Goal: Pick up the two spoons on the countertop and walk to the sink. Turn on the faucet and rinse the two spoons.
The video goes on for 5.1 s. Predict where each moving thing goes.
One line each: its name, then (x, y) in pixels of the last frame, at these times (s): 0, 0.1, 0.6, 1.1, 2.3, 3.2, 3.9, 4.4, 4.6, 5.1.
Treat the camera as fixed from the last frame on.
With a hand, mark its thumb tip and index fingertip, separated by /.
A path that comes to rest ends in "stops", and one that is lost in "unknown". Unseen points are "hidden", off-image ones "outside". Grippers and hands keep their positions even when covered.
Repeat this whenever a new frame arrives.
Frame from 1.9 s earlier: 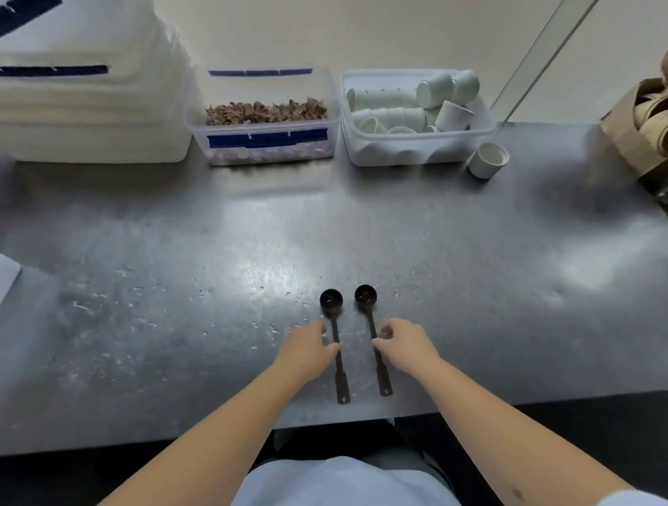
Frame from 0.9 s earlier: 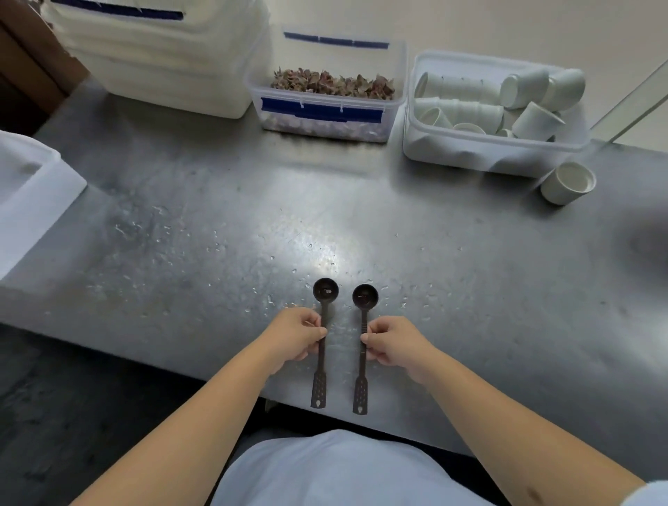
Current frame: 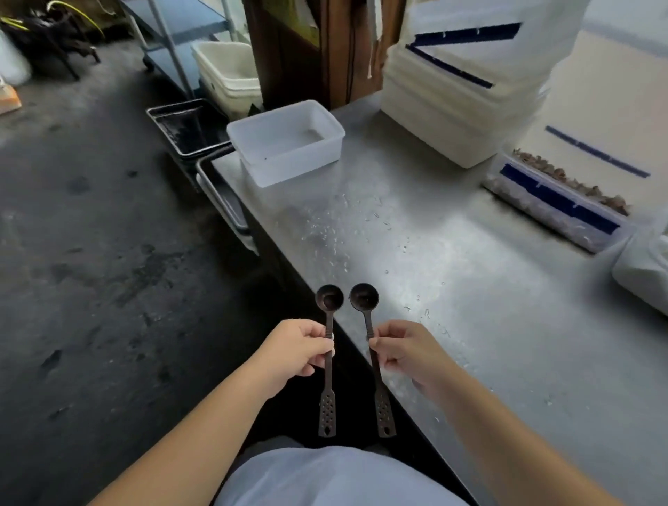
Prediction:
dark brown long-handled measuring spoon: (329, 360) (287, 360) outside outside outside outside outside outside stops
dark brown long-handled measuring spoon: (374, 360) (335, 355) (61, 392) outside outside outside outside outside stops
left hand: (329, 346)/(335, 346) (289, 345)/(296, 347) (12, 402)/(9, 412) outside outside outside outside outside outside outside
right hand: (370, 345)/(372, 348) (331, 338)/(333, 345) (52, 377)/(44, 386) outside outside outside outside outside outside outside

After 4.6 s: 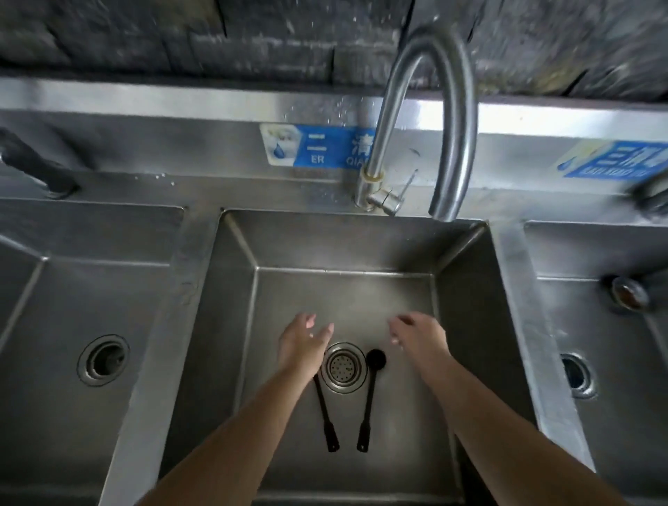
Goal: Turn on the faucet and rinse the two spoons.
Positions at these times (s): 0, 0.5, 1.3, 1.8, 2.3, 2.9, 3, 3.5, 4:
dark brown long-handled measuring spoon: (369, 401) (369, 401) (369, 401) (369, 401) (369, 401) (365, 403) (369, 404) (383, 386) (389, 375)
left hand: (331, 325)/(315, 317) (391, 186)/(376, 175) (383, 182)/(375, 168) (381, 198)/(355, 179) (373, 376)/(380, 384) (362, 389)/(369, 387) (361, 378)/(369, 384) (379, 340)/(383, 335) (378, 335)/(387, 322)
right hand: (389, 320)/(389, 334) (397, 175)/(399, 189) (401, 191)/(404, 191) (391, 193)/(387, 208) (376, 378)/(371, 386) (366, 392)/(363, 400) (368, 392)/(364, 396) (384, 377)/(370, 379) (390, 364)/(380, 372)

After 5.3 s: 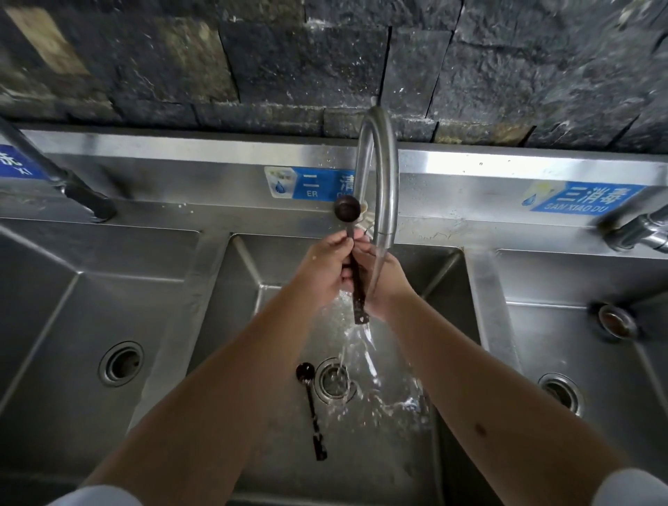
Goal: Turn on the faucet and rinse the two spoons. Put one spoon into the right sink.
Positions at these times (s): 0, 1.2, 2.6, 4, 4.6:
dark brown long-handled measuring spoon: (354, 261) (365, 294) (393, 469) (568, 468) (577, 467)
left hand: (351, 244)/(363, 243) (358, 296)/(375, 290) (394, 467)/(401, 461) (576, 465)/(570, 460) (572, 445)/(562, 432)
right hand: (348, 251)/(342, 251) (360, 302)/(351, 298) (392, 469)/(377, 471) (579, 467)/(573, 459) (587, 462)/(584, 463)

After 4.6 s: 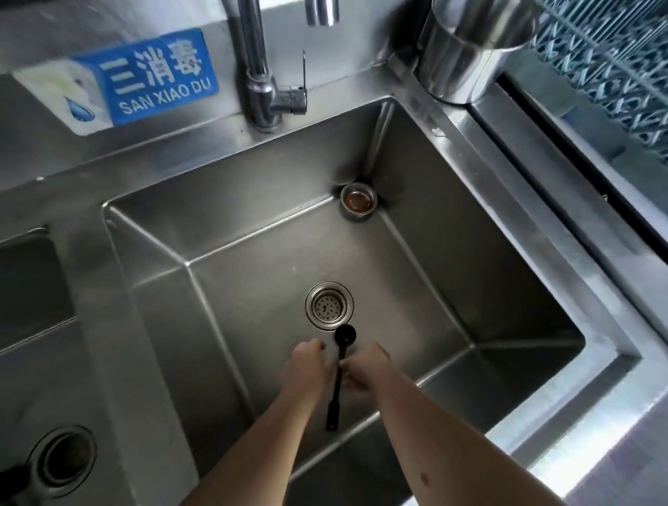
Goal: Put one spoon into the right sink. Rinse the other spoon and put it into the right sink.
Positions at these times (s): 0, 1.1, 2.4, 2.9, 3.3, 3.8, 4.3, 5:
dark brown long-handled measuring spoon: outside outside (20, 494) (14, 500) (5, 500) outside outside outside
left hand: (328, 360)/(324, 348) outside outside/(13, 427) (3, 438)/outside outside/(2, 436) outside outside outside
right hand: (341, 369)/(346, 367) outside outside outside outside outside outside outside

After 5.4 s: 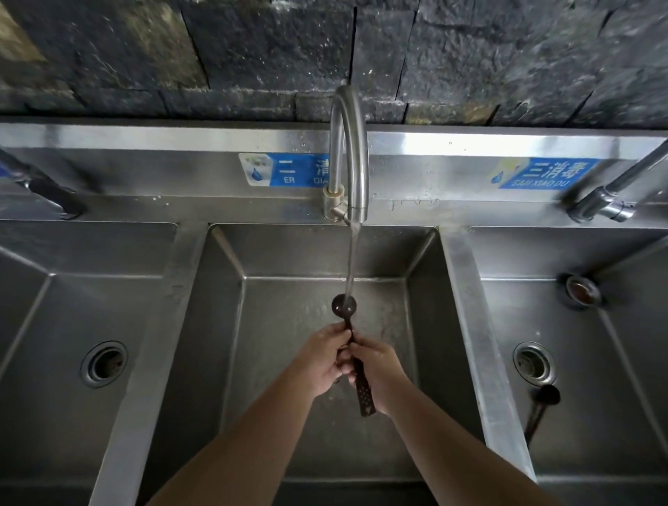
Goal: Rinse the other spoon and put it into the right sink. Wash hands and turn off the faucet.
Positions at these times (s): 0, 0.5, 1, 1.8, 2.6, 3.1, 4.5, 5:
dark brown long-handled measuring spoon: (354, 355) (345, 248) (352, 322) (454, 384) (519, 393) (494, 401) hidden hidden
left hand: (350, 335)/(359, 335) (340, 240)/(356, 242) (347, 305)/(358, 308) (446, 369)/(456, 369) (530, 385)/(526, 383) (501, 391)/(494, 387) (353, 265)/(333, 241) (338, 216)/(340, 185)
right hand: (350, 352)/(338, 347) (337, 249)/(330, 243) (346, 314)/(336, 314) (444, 381)/(433, 376) (529, 389)/(519, 388) (504, 394)/(501, 401) (354, 272)/(357, 248) unknown

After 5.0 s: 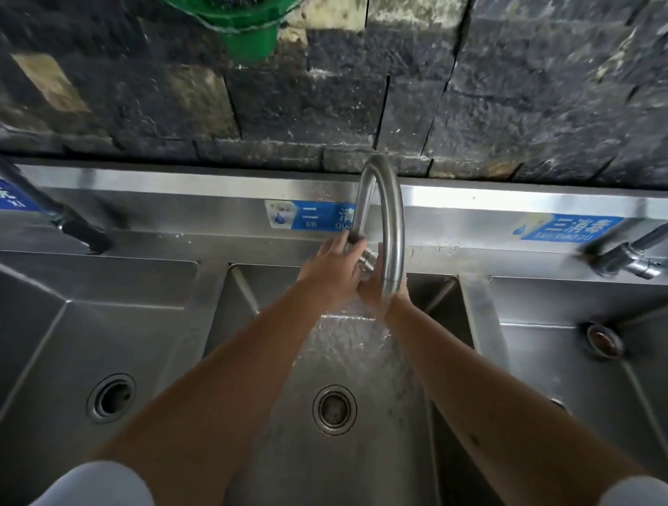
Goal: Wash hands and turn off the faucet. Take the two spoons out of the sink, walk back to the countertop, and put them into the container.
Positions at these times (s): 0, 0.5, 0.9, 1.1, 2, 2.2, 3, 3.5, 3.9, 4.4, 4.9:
dark brown long-handled measuring spoon: hidden hidden hidden hidden (530, 450) (530, 450) (530, 450) (530, 450) (535, 436) (581, 414) (630, 433)
dark brown long-handled measuring spoon: (559, 490) (559, 490) (559, 490) (559, 490) (559, 490) (559, 490) (559, 490) (562, 490) (561, 481) (623, 450) outside
left hand: (360, 268)/(363, 236) (358, 282)/(367, 231) (355, 282)/(368, 231) (355, 285)/(367, 232) (371, 393)/(367, 337) (401, 419)/(397, 365) (631, 504)/(604, 448) (547, 456)/(525, 437) (534, 428)/(531, 432) (587, 409)/(584, 411) (634, 421)/(634, 419)

